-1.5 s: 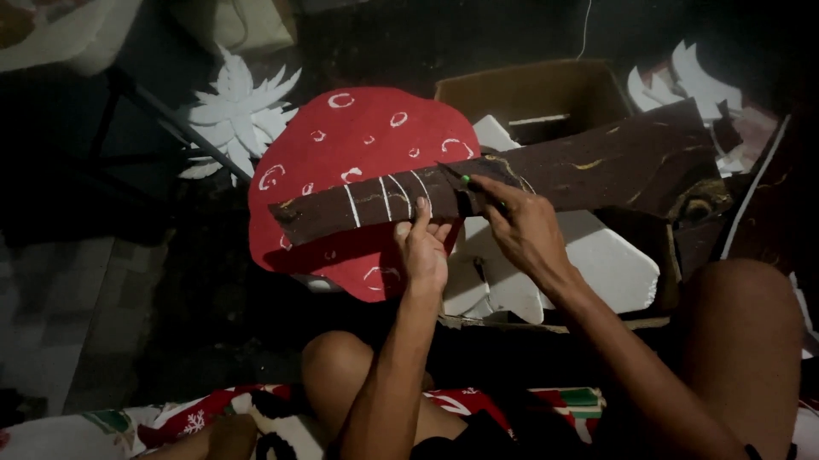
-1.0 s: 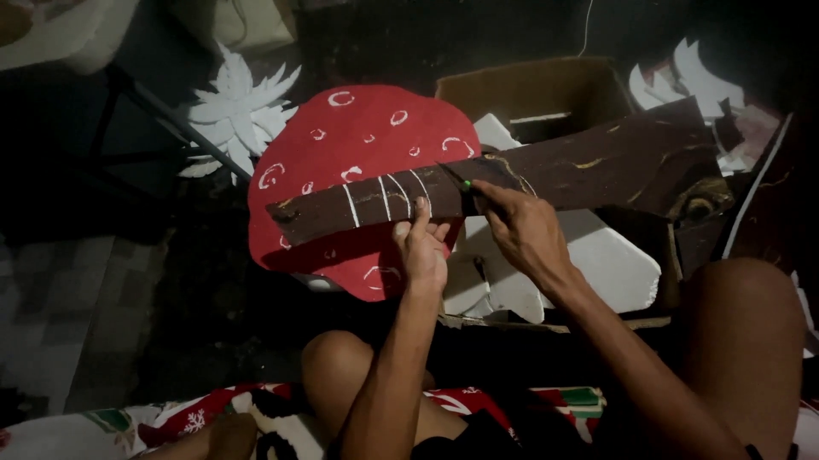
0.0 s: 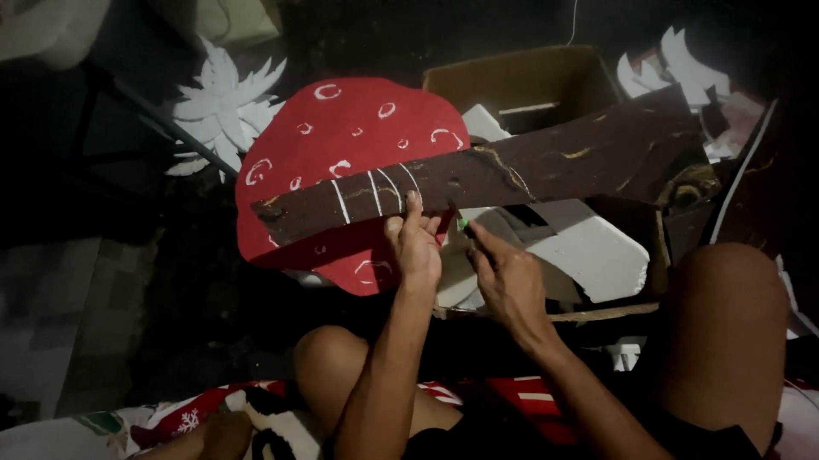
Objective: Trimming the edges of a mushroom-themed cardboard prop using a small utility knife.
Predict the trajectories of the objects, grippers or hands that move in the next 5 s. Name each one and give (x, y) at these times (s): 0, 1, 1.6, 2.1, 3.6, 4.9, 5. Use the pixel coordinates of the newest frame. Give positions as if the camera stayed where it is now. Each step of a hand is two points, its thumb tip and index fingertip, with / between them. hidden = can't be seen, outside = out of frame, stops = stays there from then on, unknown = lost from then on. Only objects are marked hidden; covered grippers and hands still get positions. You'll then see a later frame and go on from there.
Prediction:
long brown painted foam board: (511, 170) (507, 163) (509, 157) stops
green-handled utility knife: (463, 225) (475, 195) (450, 186) (452, 189) (454, 199) (457, 207) (458, 208)
left hand: (411, 192)/(406, 219) (411, 197)/(409, 220) (411, 198)/(409, 222) (415, 194)/(415, 223) (418, 196)/(423, 222) stops
right hand: (477, 252)/(467, 221) (489, 226)/(481, 197) (465, 211)/(456, 186) (459, 211)/(457, 189) (456, 214)/(452, 208) (456, 222)/(452, 220) (457, 223)/(452, 220)

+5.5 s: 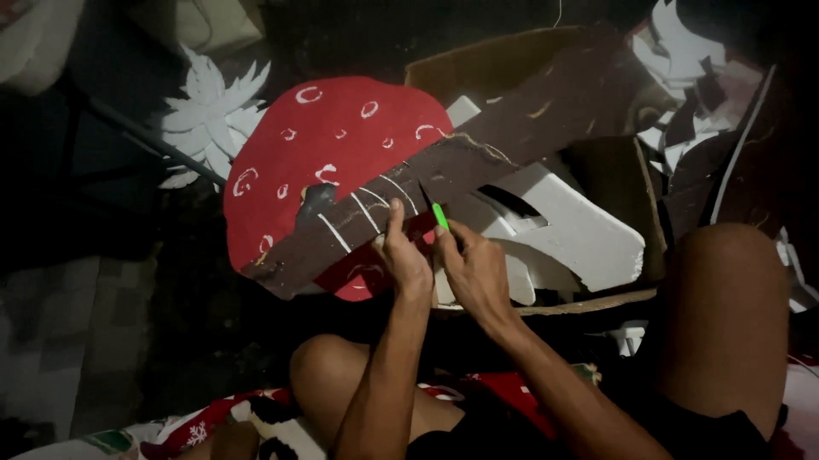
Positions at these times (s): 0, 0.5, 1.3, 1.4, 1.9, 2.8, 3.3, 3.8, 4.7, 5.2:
long brown painted foam board: (488, 144) (485, 142) (484, 142) (484, 143) (484, 143) (477, 136) (476, 136) (504, 150) (509, 156) (487, 161)
green-handled utility knife: (439, 213) (439, 220) (432, 219) (431, 221) (436, 222) (441, 233) (480, 252) (528, 175) (541, 184) (478, 160)
left hand: (399, 200)/(406, 227) (395, 199)/(400, 229) (396, 203)/(411, 229) (394, 204)/(410, 227) (397, 202)/(410, 231) (389, 201)/(398, 230) (384, 194)/(384, 202) (402, 189)/(410, 197) (430, 184)/(436, 208) (400, 191)/(399, 212)
right hand: (435, 231)/(433, 225) (441, 234)/(435, 230) (427, 237)/(425, 232) (428, 239)/(427, 234) (434, 238)/(431, 235) (440, 249)/(437, 245) (477, 266)/(473, 263) (502, 185)/(522, 171) (512, 189)/(523, 185) (483, 176)/(482, 159)

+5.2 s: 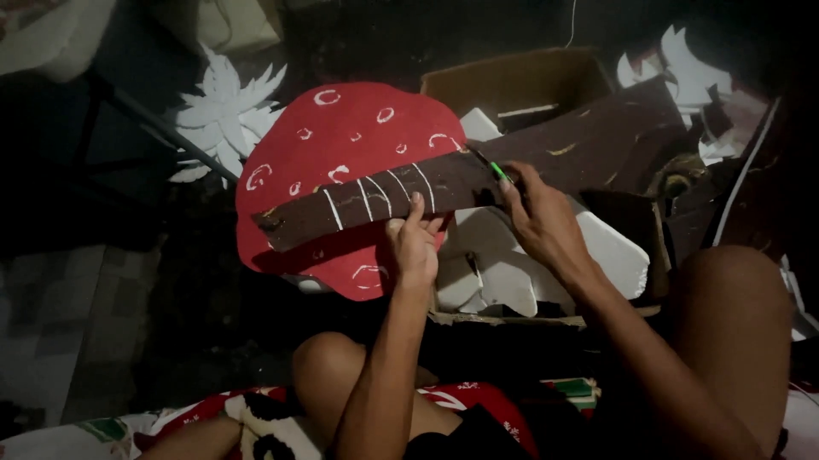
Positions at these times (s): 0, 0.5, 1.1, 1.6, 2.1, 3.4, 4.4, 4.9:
green-handled utility knife: (496, 170) (464, 165) (461, 165) (469, 180) (480, 213) (461, 193) (456, 193) (455, 200)
right hand: (502, 186)/(500, 169) (483, 184)/(474, 166) (481, 187)/(469, 165) (488, 198)/(479, 179) (489, 230)/(484, 212) (472, 218)/(465, 194) (469, 213)/(460, 192) (463, 222)/(460, 200)

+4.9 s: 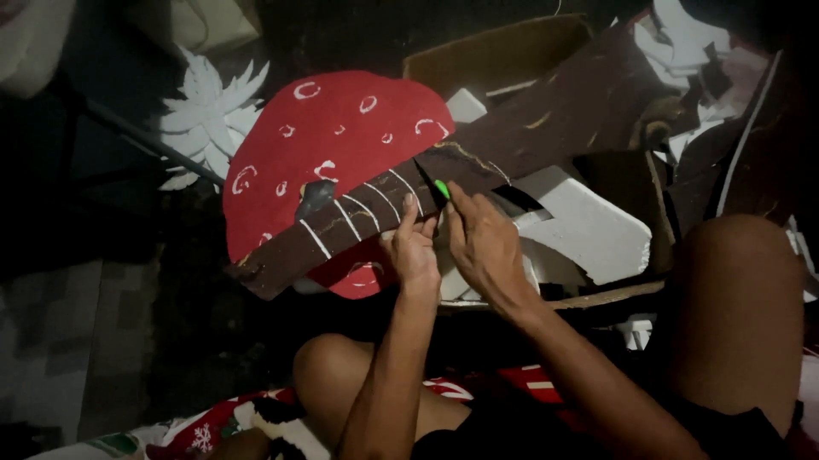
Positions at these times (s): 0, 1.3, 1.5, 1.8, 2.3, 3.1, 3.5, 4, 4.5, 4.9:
green-handled utility knife: (442, 188) (445, 197) (450, 204) (450, 205) (449, 211) (444, 212) (449, 217) (449, 221) (455, 232) (458, 246)
right hand: (451, 210)/(446, 187) (448, 217)/(447, 201) (449, 223)/(450, 206) (449, 224)/(449, 207) (449, 230)/(449, 216) (442, 229)/(446, 220) (448, 232)/(447, 226) (451, 240)/(448, 233) (455, 248)/(452, 240) (456, 266)/(457, 255)

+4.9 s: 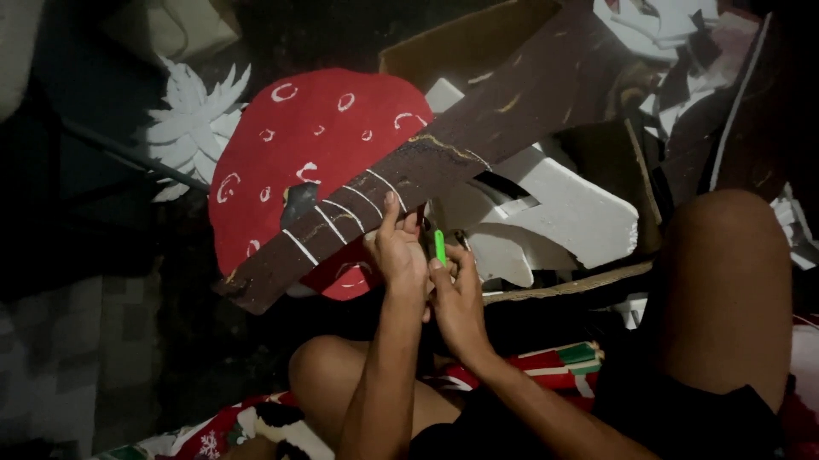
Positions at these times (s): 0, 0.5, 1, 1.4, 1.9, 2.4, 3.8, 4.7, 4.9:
green-handled utility knife: (439, 243) (451, 162) (418, 153) (416, 147) (422, 159) (441, 191) (463, 222) (397, 144) (390, 149)
right hand: (438, 263)/(440, 251) (467, 175)/(457, 162) (435, 159)/(424, 146) (435, 155)/(421, 143) (445, 170)/(432, 158) (453, 201)/(445, 186) (458, 232)/(465, 217) (411, 167)/(401, 147) (411, 166)/(399, 150)

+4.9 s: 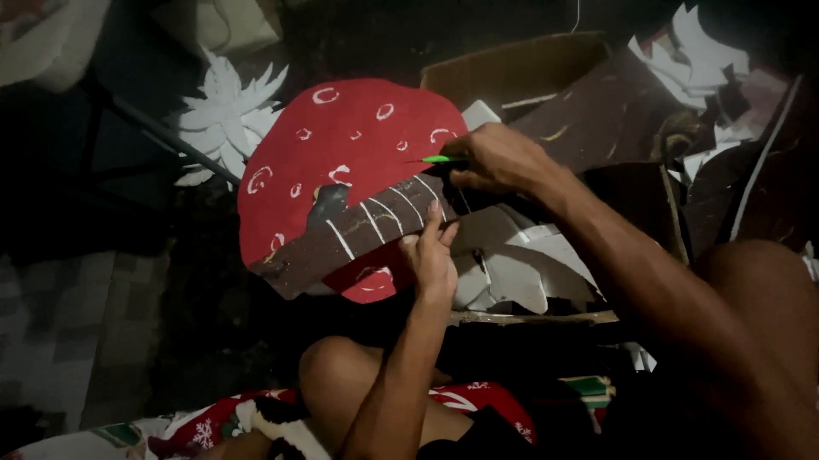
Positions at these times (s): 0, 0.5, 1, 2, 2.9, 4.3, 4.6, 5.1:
long brown painted foam board: (505, 161) (512, 159) (465, 162) (489, 176) (486, 180) (474, 173) stops
green-handled utility knife: (436, 160) (465, 129) (535, 217) (477, 176) (480, 203) (478, 204) (459, 188) (454, 189)
left hand: (435, 193)/(426, 223) (437, 197)/(434, 204) (372, 184)/(387, 194) (438, 195)/(425, 224) (437, 198)/(422, 225) (435, 189)/(444, 203) (434, 190)/(447, 211) (433, 199)/(449, 216)
right hand: (455, 179)/(445, 161) (471, 146)/(467, 137) (529, 233)/(536, 237) (493, 197)/(485, 177) (499, 225)/(487, 205) (493, 236)/(485, 206) (471, 215)/(464, 187) (469, 215)/(458, 188)

